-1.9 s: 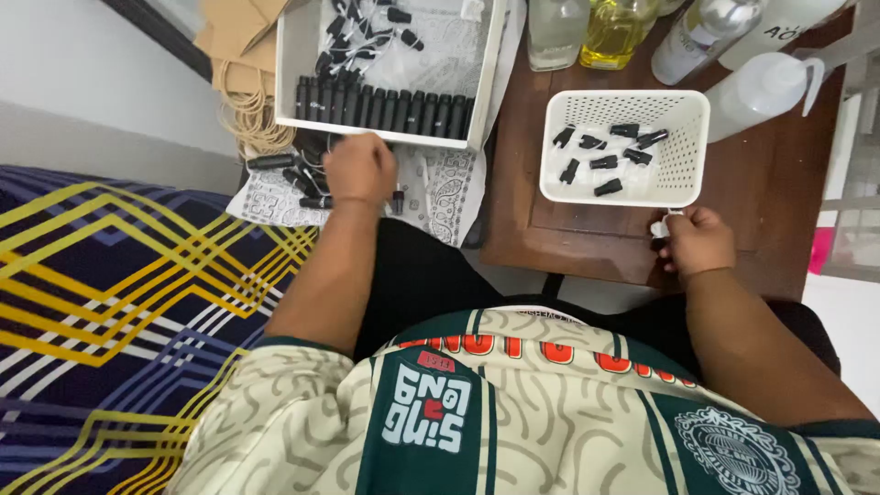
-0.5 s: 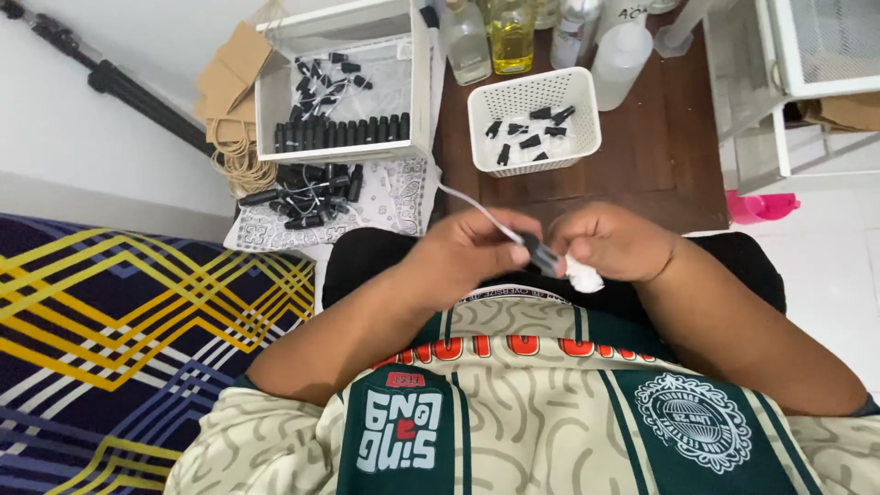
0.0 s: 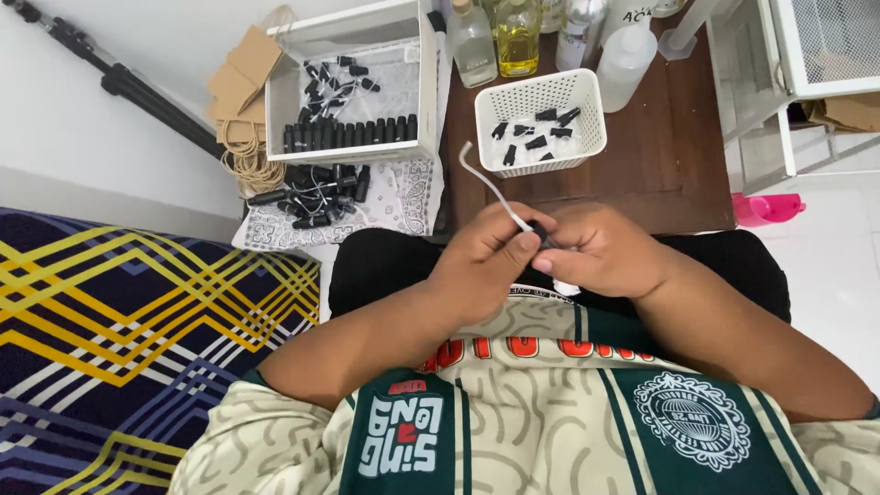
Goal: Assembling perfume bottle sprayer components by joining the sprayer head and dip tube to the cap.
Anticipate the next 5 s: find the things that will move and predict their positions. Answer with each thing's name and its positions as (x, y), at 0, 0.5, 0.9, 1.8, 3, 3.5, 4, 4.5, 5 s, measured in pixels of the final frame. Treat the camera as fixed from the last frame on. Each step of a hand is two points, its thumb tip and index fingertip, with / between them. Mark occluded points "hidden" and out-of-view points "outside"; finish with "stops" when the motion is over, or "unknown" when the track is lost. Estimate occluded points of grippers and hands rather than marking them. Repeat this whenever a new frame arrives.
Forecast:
crumpled white tissue: (565, 287) (583, 224) (548, 231) (542, 234) (530, 228) (522, 228) (515, 237) (527, 220) (529, 244)
black sprayer head with dip tube: (535, 232) (466, 217) (492, 226) (479, 228) (469, 225) (465, 223) (468, 235) (472, 215) (475, 251)
small clear plastic cap: (547, 245) (567, 214) (532, 229) (514, 232) (515, 226) (509, 228) (505, 238) (513, 220) (512, 239)
left hand: (536, 236)/(551, 223) (455, 197)/(469, 202) (525, 235)/(505, 219) (514, 240)/(495, 228) (519, 235)/(488, 229) (517, 227)/(483, 227) (517, 245)/(485, 242) (501, 214)/(490, 217) (522, 251)/(498, 257)
right hand: (526, 262)/(568, 270) (545, 230)/(557, 220) (524, 242)/(524, 208) (525, 241)/(524, 229) (533, 235)/(530, 223) (523, 240)/(528, 224) (528, 244)/(526, 237) (539, 225)/(540, 217) (536, 250)/(537, 242)

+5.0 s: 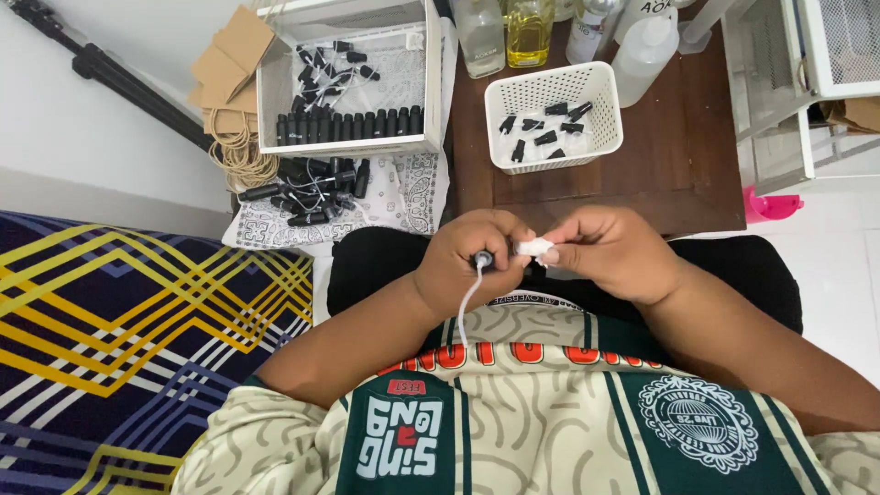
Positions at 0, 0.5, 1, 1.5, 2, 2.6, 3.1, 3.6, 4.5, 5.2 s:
crumpled white tissue: (536, 249) (534, 233) (534, 230) (537, 249) (533, 222) (532, 227) (545, 247) (538, 231) (565, 214) (551, 234)
black sprayer head with dip tube: (483, 260) (473, 223) (476, 216) (481, 253) (473, 222) (471, 221) (481, 253) (465, 217) (396, 158) (538, 246)
small clear plastic cap: (521, 249) (519, 233) (521, 227) (521, 245) (519, 220) (518, 225) (523, 245) (510, 219) hidden hidden
left hand: (531, 261)/(506, 267) (519, 230)/(491, 227) (511, 222)/(494, 213) (535, 261)/(504, 259) (523, 225)/(492, 225) (517, 223)/(490, 221) (528, 258)/(504, 259) (510, 220)/(483, 222) (385, 140)/(397, 130) (543, 240)/(541, 265)
right hand: (544, 256)/(544, 247) (549, 237)/(545, 228) (543, 240)/(543, 231) (544, 253)/(548, 247) (545, 231)/(541, 220) (539, 239)/(539, 226) (558, 244)/(553, 246) (550, 225)/(540, 221) (570, 210)/(567, 207) (556, 246)/(549, 219)

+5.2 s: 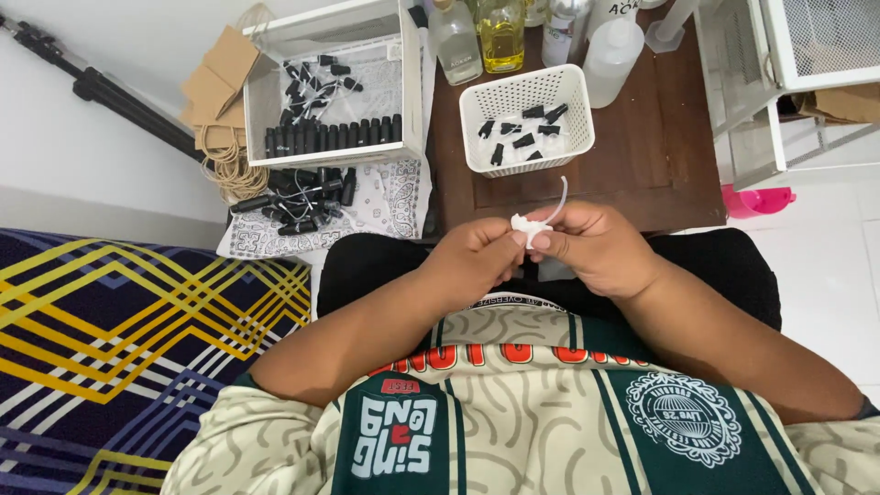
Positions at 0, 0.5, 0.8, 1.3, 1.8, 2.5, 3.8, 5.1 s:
crumpled white tissue: (529, 228) (559, 209) (577, 202) (584, 198) (547, 245) (550, 234) (552, 237) hidden
black sprayer head with dip tube: (517, 241) (521, 245) (526, 249) (493, 229) (510, 236) (514, 228) (516, 230) (505, 244)
left hand: (522, 234)/(521, 259) (522, 246)/(519, 270) (524, 255)/(522, 274) (484, 223)/(507, 203) (499, 232)/(520, 197) (505, 225)/(529, 204) (508, 228)/(529, 204) (510, 231)/(515, 241)
right hand: (534, 240)/(527, 214) (556, 210)/(558, 198) (571, 197)/(578, 189) (566, 186)/(573, 170) (507, 259)/(503, 209) (500, 254)/(503, 203) (506, 252)/(512, 208) (523, 200)/(531, 204)

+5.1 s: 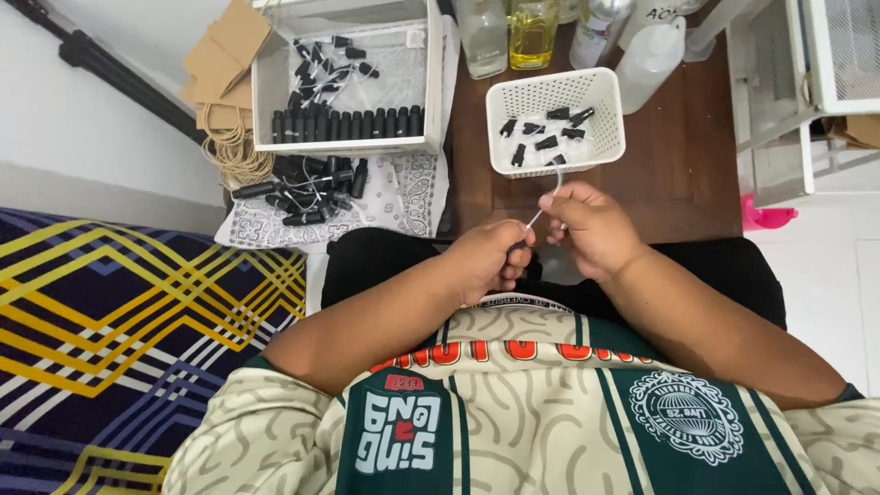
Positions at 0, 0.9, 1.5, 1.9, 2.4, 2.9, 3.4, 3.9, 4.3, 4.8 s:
crumpled white tissue: hidden (553, 195) (531, 231) (541, 242) (567, 206) (588, 194) (568, 204) (585, 202) stops
black sprayer head with dip tube: (518, 242) (512, 224) (522, 237) (523, 244) (508, 217) (513, 150) stops
left hand: (528, 229)/(533, 240) (525, 236)/(517, 215) (525, 236)/(530, 226) (518, 224)/(526, 240) (504, 221)/(509, 215) (497, 152)/(503, 165) (389, 165)/(397, 171) (341, 189)/(318, 163) (346, 192)/(334, 173) (354, 192)/(338, 178)
right hand: (542, 199)/(549, 203) (564, 207)/(548, 178) (529, 244)/(527, 220) (536, 245)/(533, 237) (565, 216)/(563, 205) (585, 189)/(587, 187) (566, 203)/(566, 201) (581, 201)/(585, 200) stops

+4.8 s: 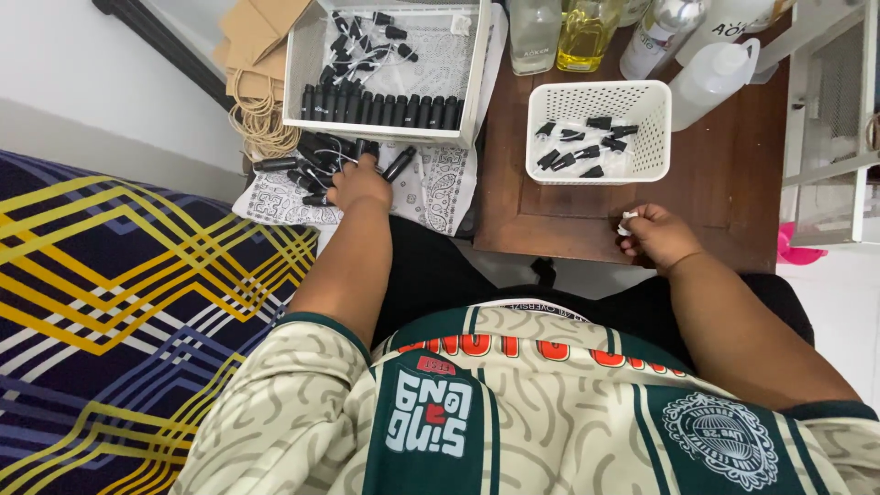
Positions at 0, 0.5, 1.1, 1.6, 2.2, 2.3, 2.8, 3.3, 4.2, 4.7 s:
crumpled white tissue: (626, 223) (621, 221) (635, 232) (626, 284) (620, 271) (619, 268) (615, 256) (591, 267) (651, 234) (633, 224)
black sprayer head with dip tube: hidden (344, 169) (467, 170) (600, 246) (583, 250) (582, 249) (503, 225) (529, 228) (543, 193) (550, 192)
small clear plastic cap: hidden hidden (473, 185) (610, 262) (592, 263) (590, 259) (596, 243) (570, 246) (597, 211) (599, 213)
left hand: (384, 180)/(370, 163) (358, 170)/(346, 165) (457, 160)/(459, 150) (597, 254)/(593, 226) (581, 244)/(595, 238) (573, 234)/(588, 229) (508, 207)/(512, 214) (562, 234)/(545, 226) (604, 223)/(568, 199) (605, 214)/(572, 198)
right hand: (620, 221)/(626, 218) (615, 219)/(619, 218) (626, 212)/(616, 226) (629, 266)/(603, 283) (575, 267)/(604, 291) (578, 256)/(606, 283) (582, 255)/(584, 243) (571, 271)/(564, 220) (637, 243)/(646, 221) (638, 232)/(629, 228)

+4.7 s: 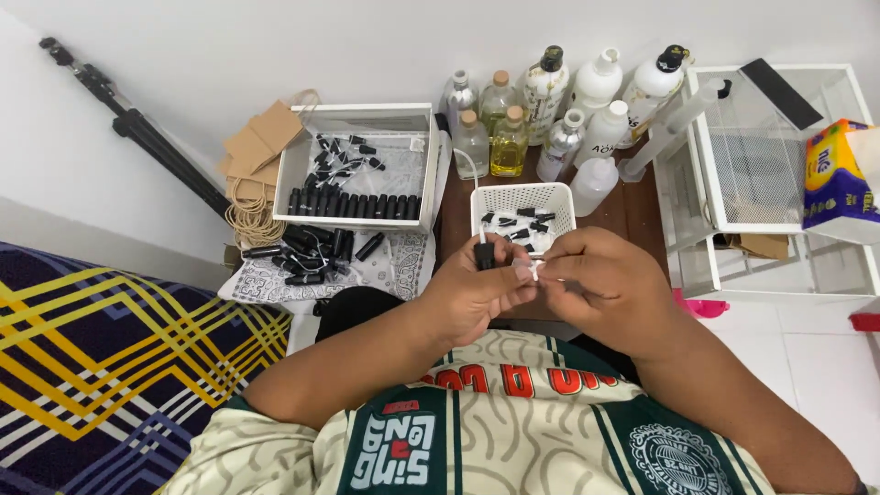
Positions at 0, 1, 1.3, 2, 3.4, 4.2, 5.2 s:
black sprayer head with dip tube: (484, 254) (482, 247) (479, 252) (485, 256) (480, 269) (460, 215) (478, 201)
left hand: (526, 269)/(502, 258) (520, 250)/(498, 250) (528, 262)/(497, 259) (528, 258)/(506, 267) (529, 268)/(501, 274) (486, 225)/(471, 223) (479, 184)/(480, 212)
right hand: (542, 276)/(534, 272) (551, 268)/(545, 254) (552, 271)/(546, 255) (546, 274)/(548, 267) (545, 274)/(551, 269) (740, 402)/(690, 349) (799, 353)/(745, 402)

